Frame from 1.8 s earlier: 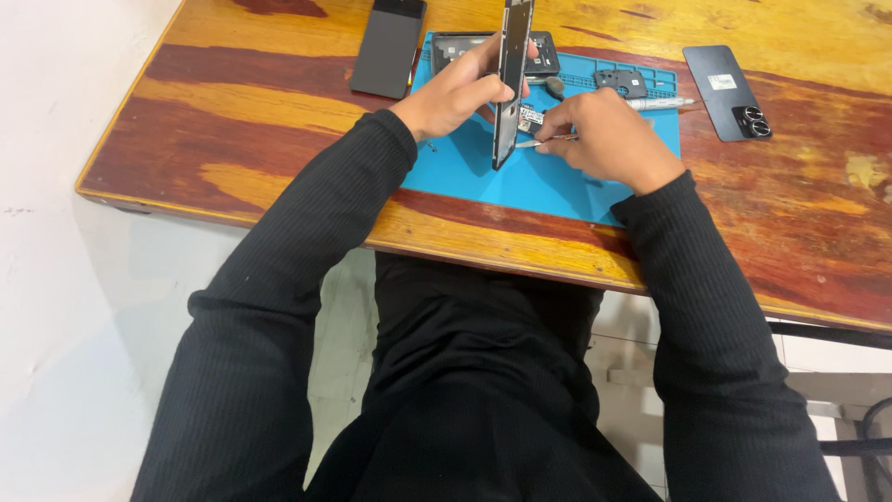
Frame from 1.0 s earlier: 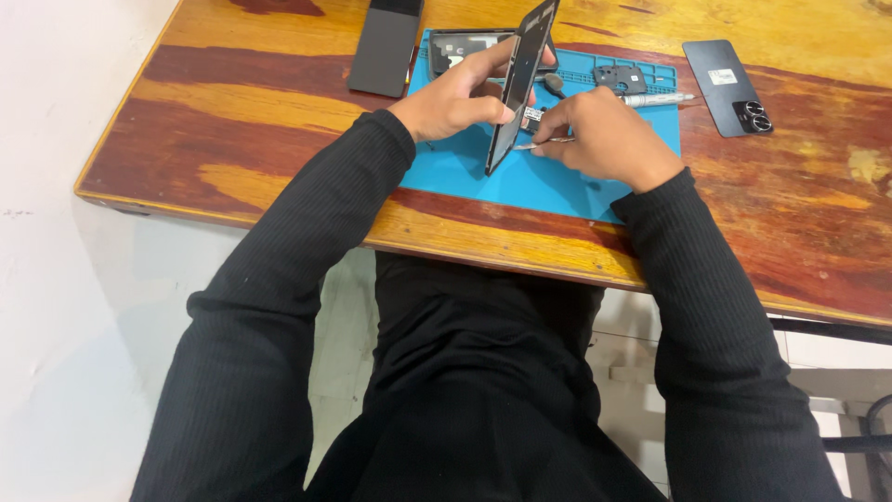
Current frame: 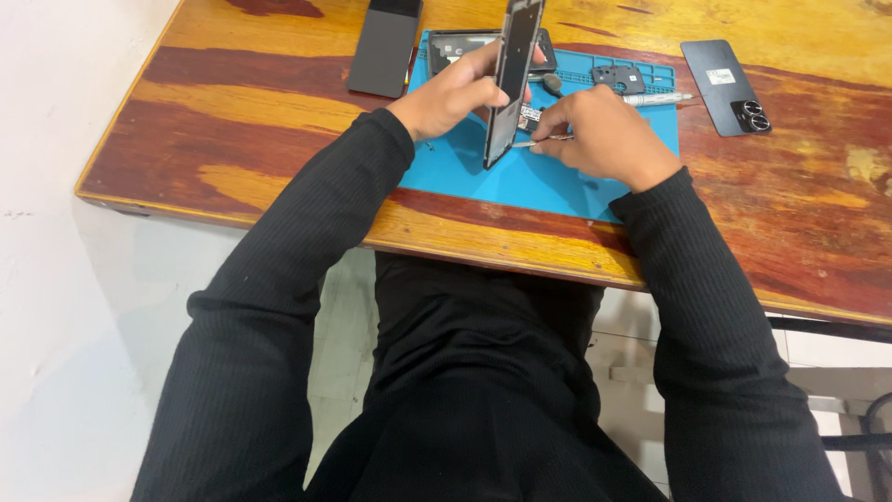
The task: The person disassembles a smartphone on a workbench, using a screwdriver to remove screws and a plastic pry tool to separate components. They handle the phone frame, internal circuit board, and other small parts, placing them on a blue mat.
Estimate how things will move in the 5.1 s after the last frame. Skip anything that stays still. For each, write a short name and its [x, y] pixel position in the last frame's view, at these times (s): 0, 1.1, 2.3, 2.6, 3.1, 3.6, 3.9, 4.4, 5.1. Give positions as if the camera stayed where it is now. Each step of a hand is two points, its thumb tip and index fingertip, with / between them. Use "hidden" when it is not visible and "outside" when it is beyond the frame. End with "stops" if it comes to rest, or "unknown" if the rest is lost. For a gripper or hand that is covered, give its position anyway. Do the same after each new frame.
smartphone frame: [513, 78] [487, 71] stops
left hand: [501, 99]/[538, 56] [499, 50]/[517, 66] [509, 64]/[501, 94] [511, 65]/[501, 95] [512, 66]/[503, 92] [511, 68]/[502, 92] [513, 68]/[505, 89] [512, 69]/[511, 81] [515, 75]/[509, 82]

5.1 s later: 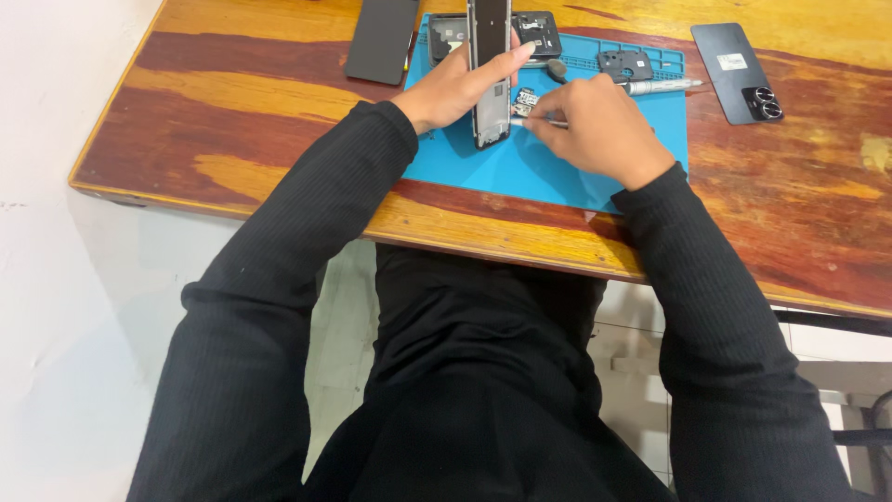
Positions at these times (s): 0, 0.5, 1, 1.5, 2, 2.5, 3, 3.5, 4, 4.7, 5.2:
smartphone frame: [491, 61] [489, 59] [486, 58] [495, 64] [502, 64] [513, 70] [523, 75] [510, 65] [489, 52] [517, 67] [504, 61]
thin metal pry tool: [546, 123] [548, 116] [546, 109] [553, 104] [559, 98] [567, 82] [580, 51] [554, 86] [539, 116] [560, 77] [551, 106]
left hand: [520, 60]/[514, 68] [522, 59]/[511, 70] [526, 69]/[512, 64] [533, 89]/[523, 50] [537, 96]/[523, 45] [540, 116]/[530, 45] [549, 130]/[550, 29] [544, 106]/[533, 37] [530, 74]/[516, 51] [550, 118]/[539, 54] [536, 98]/[523, 56]
right hand: [533, 125]/[535, 119] [531, 115]/[537, 108] [529, 107]/[531, 103] [533, 100]/[535, 94] [544, 92]/[537, 81] [541, 67]/[544, 60] [566, 32]/[566, 32] [537, 82]/[536, 71] [522, 110]/[527, 115] [542, 68]/[543, 74] [532, 99]/[536, 98]

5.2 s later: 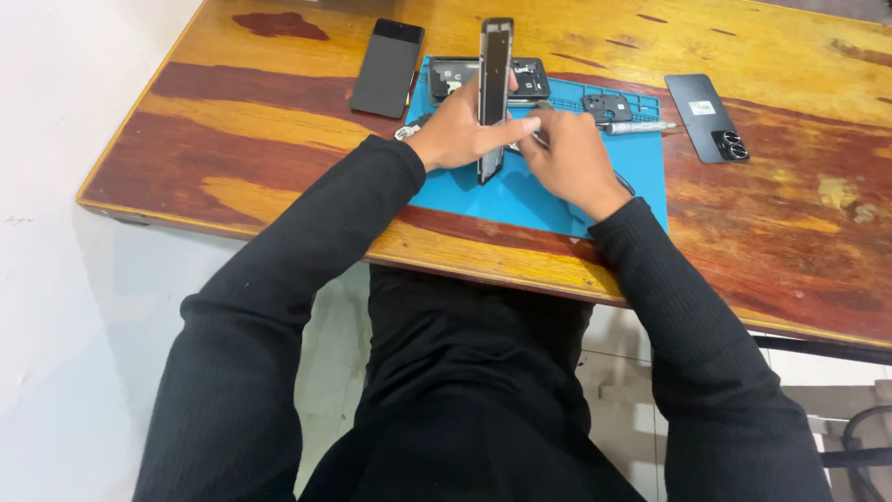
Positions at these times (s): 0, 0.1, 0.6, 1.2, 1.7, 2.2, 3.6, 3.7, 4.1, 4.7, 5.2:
smartphone frame: [493, 98] [496, 101] [495, 102] [487, 96] [497, 100] [502, 115] [507, 115] [506, 115] [509, 114] [496, 100] [488, 101]
thin metal pry tool: [537, 138] [535, 126] [535, 127] [529, 157] [541, 120] [561, 84] [564, 82] [563, 82] [548, 71] [503, 138] [506, 155]
left hand: [523, 131]/[510, 93] [527, 142]/[514, 89] [531, 146]/[515, 86] [519, 118]/[512, 91] [478, 74]/[523, 86] [489, 74]/[532, 94] [498, 74]/[533, 117] [502, 79]/[530, 121] [502, 83]/[535, 110] [474, 60]/[518, 105] [469, 63]/[515, 100]
right hand: [519, 132]/[522, 131] [522, 120]/[523, 123] [520, 124]/[522, 124] [515, 159]/[515, 156] [524, 121]/[533, 119] [546, 80]/[538, 56] [549, 76]/[543, 57] [549, 77]/[543, 58] [541, 75]/[538, 52] [494, 143]/[495, 143] [484, 155]/[489, 161]

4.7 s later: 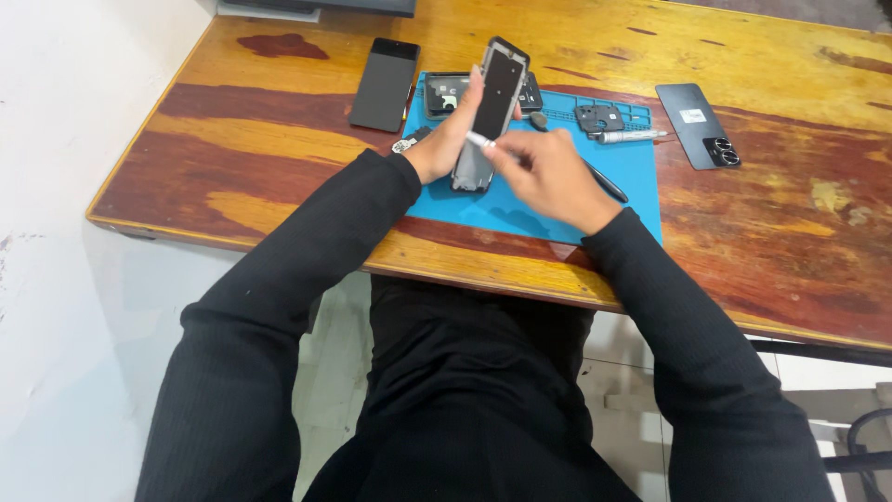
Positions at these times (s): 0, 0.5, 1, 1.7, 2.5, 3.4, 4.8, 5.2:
thin metal pry tool: [499, 149] [502, 165] [492, 185] [494, 186] [495, 186] [506, 184] [515, 191] [514, 179]
left hand: [470, 75]/[514, 117] [465, 78]/[511, 113] [468, 76]/[512, 117] [479, 82]/[519, 121] [480, 79]/[521, 121] [485, 86]/[522, 121] [474, 69]/[492, 112] [477, 74]/[501, 112]
right hand: [490, 155]/[492, 154] [481, 166]/[486, 172] [471, 196]/[476, 195] [472, 198]/[481, 200] [476, 200]/[481, 198] [485, 196]/[498, 193] [494, 199]/[510, 191] [491, 190]/[500, 183]

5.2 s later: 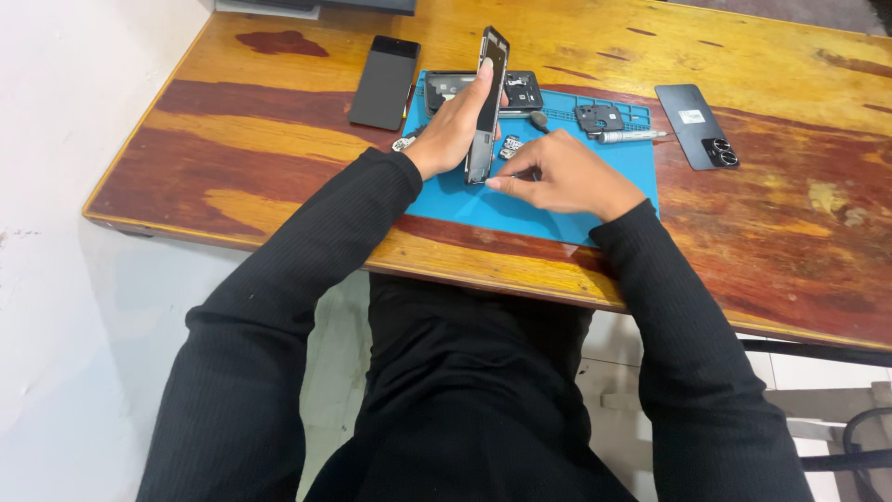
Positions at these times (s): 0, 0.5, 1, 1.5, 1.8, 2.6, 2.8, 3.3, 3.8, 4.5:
smartphone frame: [486, 106] [487, 105] [486, 105] [487, 106] [499, 117] [513, 118] [513, 118] [520, 122] [516, 122] [508, 129]
thin metal pry tool: [516, 177] [524, 176] [510, 175] [510, 172] [527, 156] [567, 94] [568, 80] [569, 77] [565, 77] [560, 79]
left hand: [481, 70]/[503, 109] [480, 66]/[502, 109] [475, 68]/[501, 110] [480, 70]/[497, 101] [507, 93]/[510, 99] [520, 104]/[522, 103] [520, 109]/[521, 106] [523, 119]/[527, 104] [515, 111]/[527, 105] [507, 98]/[532, 117]
right hand: [493, 188]/[502, 181] [505, 187]/[515, 181] [491, 184]/[505, 180] [486, 180]/[496, 178] [504, 160]/[514, 160] [560, 92]/[567, 105] [569, 81]/[570, 104] [574, 73]/[577, 118] [571, 74]/[565, 116] [559, 80]/[558, 95]

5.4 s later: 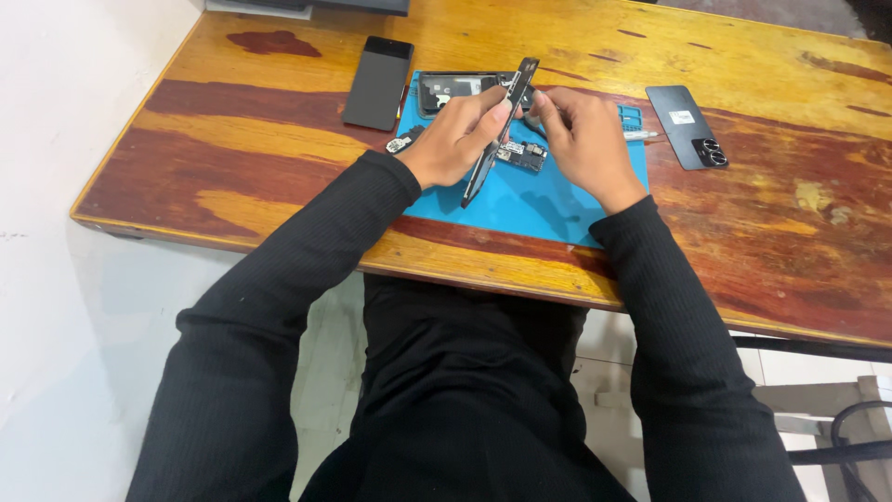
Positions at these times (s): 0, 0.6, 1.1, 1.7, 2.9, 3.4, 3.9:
smartphone frame: [500, 131] [500, 132] [499, 130] [492, 125] [484, 119] [487, 121] [493, 118]
thin metal pry tool: [539, 98] [538, 102] [530, 116] [526, 139] [511, 170] [533, 184] [533, 184]
left hand: [505, 105]/[516, 119] [507, 113]/[514, 118] [503, 109]/[500, 126] [499, 100]/[500, 117] [486, 89]/[494, 105] [486, 93]/[497, 110] [486, 90]/[503, 101]
right hand: [535, 96]/[536, 112] [533, 101]/[533, 114] [525, 110]/[527, 124] [508, 136]/[516, 149] [516, 171]/[518, 163] [577, 161]/[581, 151] [576, 138]/[587, 137]

